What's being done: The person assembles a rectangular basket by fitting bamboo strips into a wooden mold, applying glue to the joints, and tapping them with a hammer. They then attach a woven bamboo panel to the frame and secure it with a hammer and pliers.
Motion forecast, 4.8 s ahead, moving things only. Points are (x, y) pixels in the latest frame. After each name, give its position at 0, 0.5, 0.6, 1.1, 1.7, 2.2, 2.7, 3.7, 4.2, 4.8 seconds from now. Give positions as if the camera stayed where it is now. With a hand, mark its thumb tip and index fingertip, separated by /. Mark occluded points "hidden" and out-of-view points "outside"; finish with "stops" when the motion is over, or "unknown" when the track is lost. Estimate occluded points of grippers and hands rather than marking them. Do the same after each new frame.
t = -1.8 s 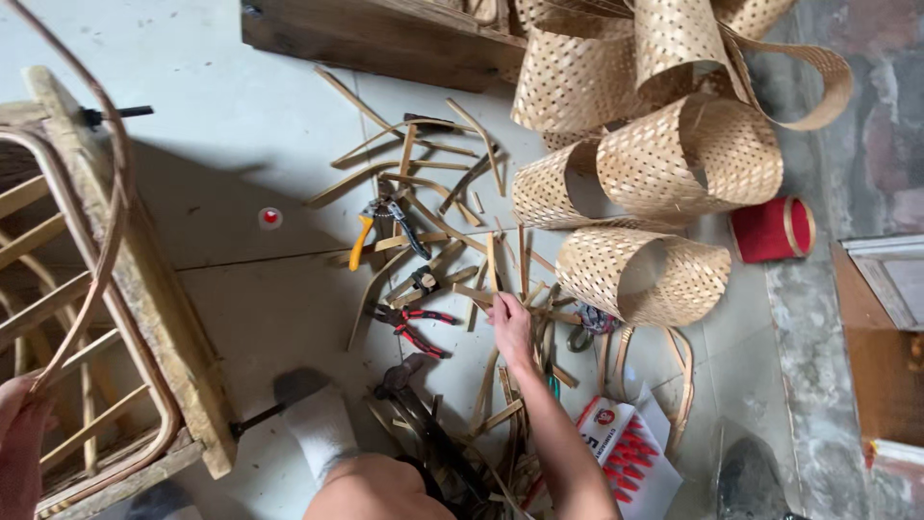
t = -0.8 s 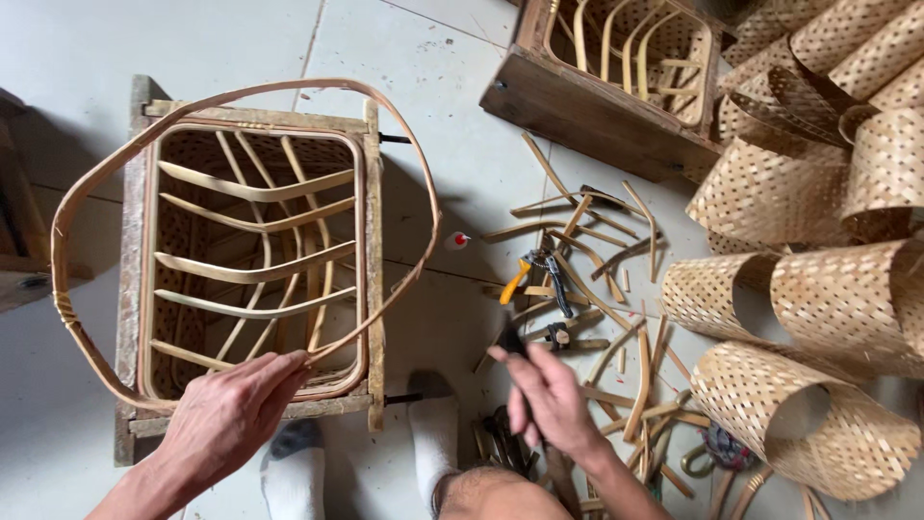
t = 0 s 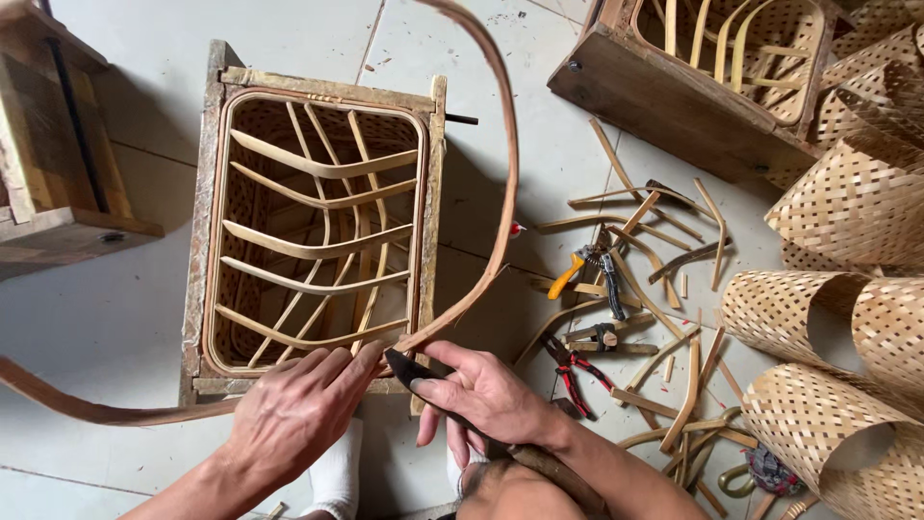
rattan hoop: (511, 188) (508, 227) (509, 235) (492, 251) (101, 321) outside outside stops
dark-bladed knife: (476, 426) (479, 464) (476, 470) (494, 466) (612, 377) (585, 383) stops
thin bamboo sliver: hidden hidden hidden (431, 404) (355, 439) (286, 470) (366, 409) (335, 410) (349, 410) hidden
left hand: (358, 389)/(370, 336) (341, 428)/(364, 373) (333, 444)/(365, 383) (306, 495)/(322, 427) (290, 440)/(295, 407) (231, 508)/(239, 462) (157, 498)/(104, 491) (340, 467)/(331, 430) (335, 458)/(340, 417) (332, 457)/(352, 412)
right hand: (426, 386)/(406, 368) (430, 422)/(401, 395) (437, 425)/(406, 402) (458, 424)/(423, 405) (579, 353)/(581, 345) (329, 471)/(305, 462) (360, 416)/(361, 411) (341, 418)/(341, 411) (391, 423)/(372, 416) (459, 338)/(457, 325)

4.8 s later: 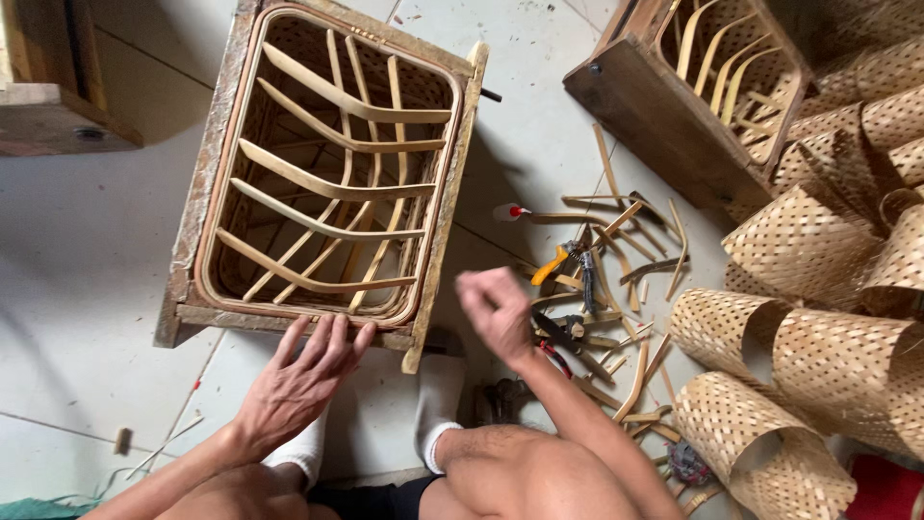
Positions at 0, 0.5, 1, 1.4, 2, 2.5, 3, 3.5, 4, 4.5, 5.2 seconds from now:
dark-bladed knife: (570, 345) (570, 345) (570, 345) (570, 345) (570, 345) (570, 345) (570, 345) (570, 345) (570, 345) (570, 345) (584, 369)
small glue bottle with red cap: (508, 212) (516, 225) (431, 351) (418, 353) (387, 355) (351, 365) (331, 365) (390, 321) (523, 252) stops
left hand: (330, 368)/(367, 322) (336, 367)/(365, 326) (335, 365)/(360, 328) (335, 363)/(360, 329) (338, 360)/(360, 328) (337, 359)/(359, 328) (351, 365)/(344, 329) (345, 363)/(336, 326) (343, 352)/(332, 307) (362, 331)/(346, 290) (385, 353)/(401, 325)
right hand: (466, 285)/(467, 272) (503, 224)/(518, 211) (442, 362)/(439, 328) (440, 358)/(434, 323) (421, 355)/(418, 327) (405, 357)/(403, 329) (396, 351)/(395, 325) (445, 315)/(446, 285) (502, 245)/(504, 235) (521, 302)/(539, 283) (558, 339)/(576, 322)

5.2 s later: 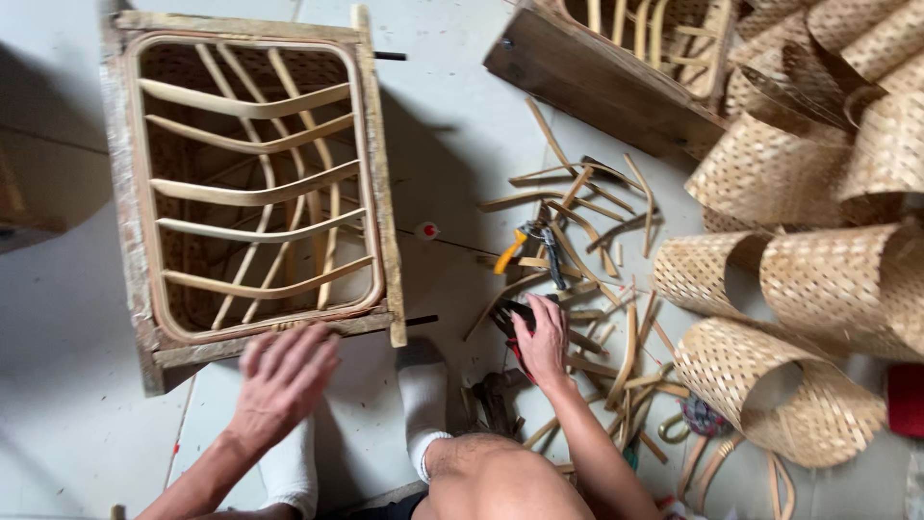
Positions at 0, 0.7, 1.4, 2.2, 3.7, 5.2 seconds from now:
dark-bladed knife: (549, 339) (586, 343) (445, 342) (441, 334) (542, 333) (542, 333)
large pale wooden mold with basket: (253, 188) (253, 188) (285, 179) (283, 184) (287, 173) (369, 250)
large dark-sided wooden mold with basket: (17, 188) (17, 188) (17, 188) (17, 188) (17, 188) outside
left hand: (330, 370)/(334, 338) (321, 336)/(299, 301) (335, 344)/(368, 297) (334, 343)/(369, 298) (329, 335)/(326, 298) outside
right hand: (517, 316)/(530, 294) (559, 318)/(561, 309) (432, 353)/(429, 318) (429, 342)/(427, 309) (427, 281)/(438, 250) (487, 330)/(488, 325)

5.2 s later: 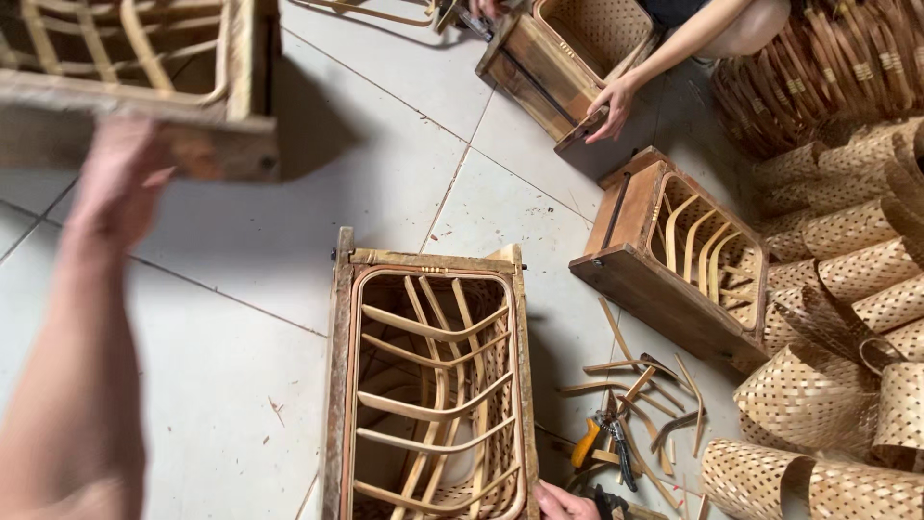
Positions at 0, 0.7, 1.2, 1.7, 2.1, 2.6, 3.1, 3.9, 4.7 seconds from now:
large pale wooden mold with basket: (433, 393) (201, 361) (154, 316) outside (151, 223) (85, 238) stops
large dark-sided wooden mold with basket: (130, 72) outside outside outside outside outside outside hidden hidden
small reddish wooden mold with basket: (686, 260) (686, 260) (686, 260) (686, 260) (686, 260) (668, 228) (627, 245) (478, 355) (461, 409)
left hand: (147, 120)/(150, 109) outside (90, 508)/(47, 513) (164, 368)/(66, 353) (214, 332)/(141, 305) (189, 311)/(150, 289) unknown
right hand: (539, 490)/(535, 482) outside/(203, 517) (373, 355)/(374, 314) (172, 368)/(165, 346) (496, 227)/(520, 206) (587, 234)/(608, 248) (546, 280)/(560, 293) (441, 500)/(458, 470) outside

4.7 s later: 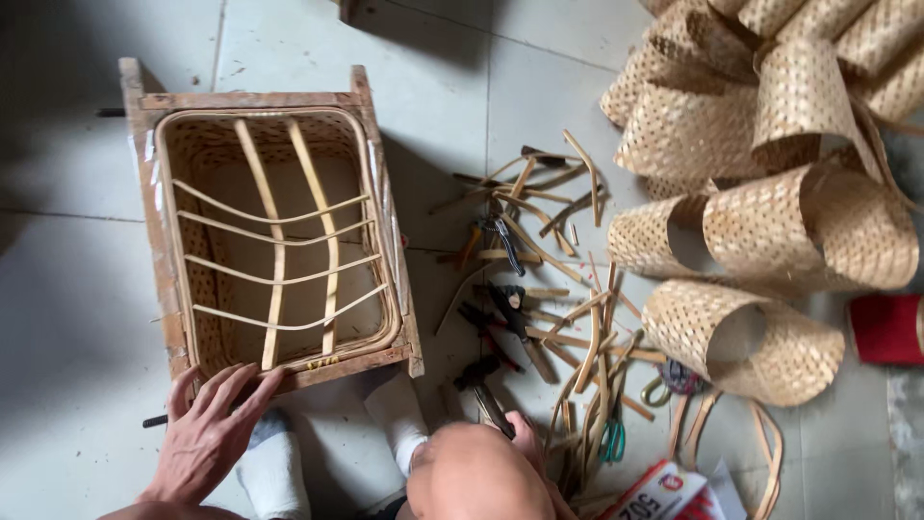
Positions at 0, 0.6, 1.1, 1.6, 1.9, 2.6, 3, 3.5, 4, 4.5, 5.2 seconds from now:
small reddish wooden mold with basket: (274, 238) (264, 247) (263, 233) (263, 233) (263, 233) (263, 233) (263, 233) (263, 233) (263, 233) (269, 216) (279, 243)
hammer: (494, 412) (450, 349) (419, 267) (393, 143) (372, 119) (216, 99) (118, 115) (158, 126) (181, 271) (191, 346) (334, 387)
left hand: (253, 412)/(278, 363) (186, 353)/(175, 325) (197, 327)/(174, 309) (189, 293)/(172, 272) (192, 289)/(175, 269) (183, 264)/(173, 245) (181, 281)/(169, 260) (196, 330)/(183, 307) (198, 341)/(185, 318) (248, 394)/(201, 352) (249, 391)/(194, 350)
right hand: (478, 437)/(474, 422) (460, 366)/(454, 357) (429, 277)/(427, 279) (403, 161)/(404, 171) (387, 133)/(390, 147) (247, 118)/(254, 136) (172, 132)/(189, 150) (196, 141)/(210, 163) (228, 279)/(217, 252) (241, 356)/(219, 322) (365, 386)/(345, 353)

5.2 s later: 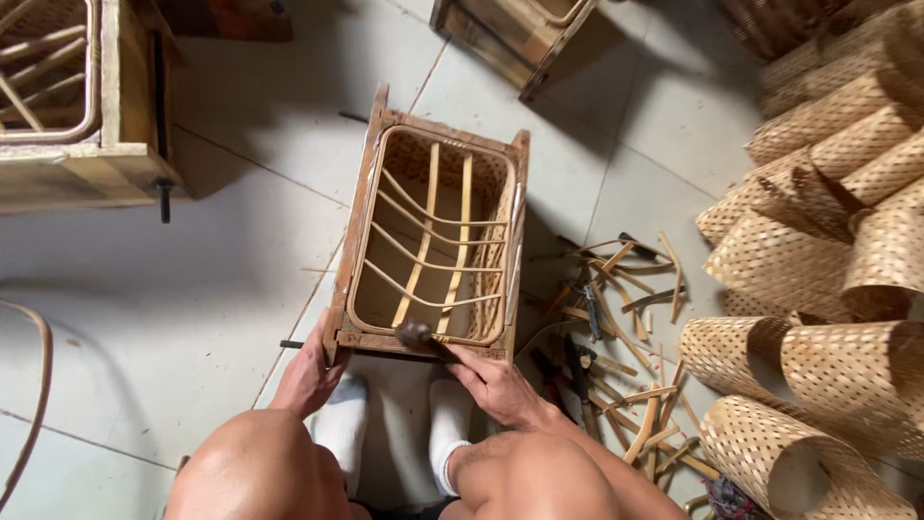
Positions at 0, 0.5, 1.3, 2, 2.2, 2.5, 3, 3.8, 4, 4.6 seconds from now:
hammer: (445, 354) (497, 341) (373, 319) (526, 353) (511, 332) (512, 313) (530, 219) (507, 155) (455, 135) (378, 266)
left hand: (352, 347)/(326, 298) (361, 326)/(393, 303) (330, 397)/(309, 325) (374, 334)/(379, 300) (377, 337)/(381, 302) (378, 345)/(382, 310) (340, 252)/(329, 228) (343, 236)/(335, 225) (341, 228)/(336, 222) (290, 271)/(309, 279)
right hand: (457, 369)/(449, 337) (490, 430)/(486, 400) (391, 328)/(385, 302) (525, 375)/(529, 363) (519, 360)/(522, 348) (525, 329)/(523, 318) (536, 233)/(536, 227) (507, 164)/(502, 170) (458, 145)/(455, 156) (386, 281)/(380, 250)

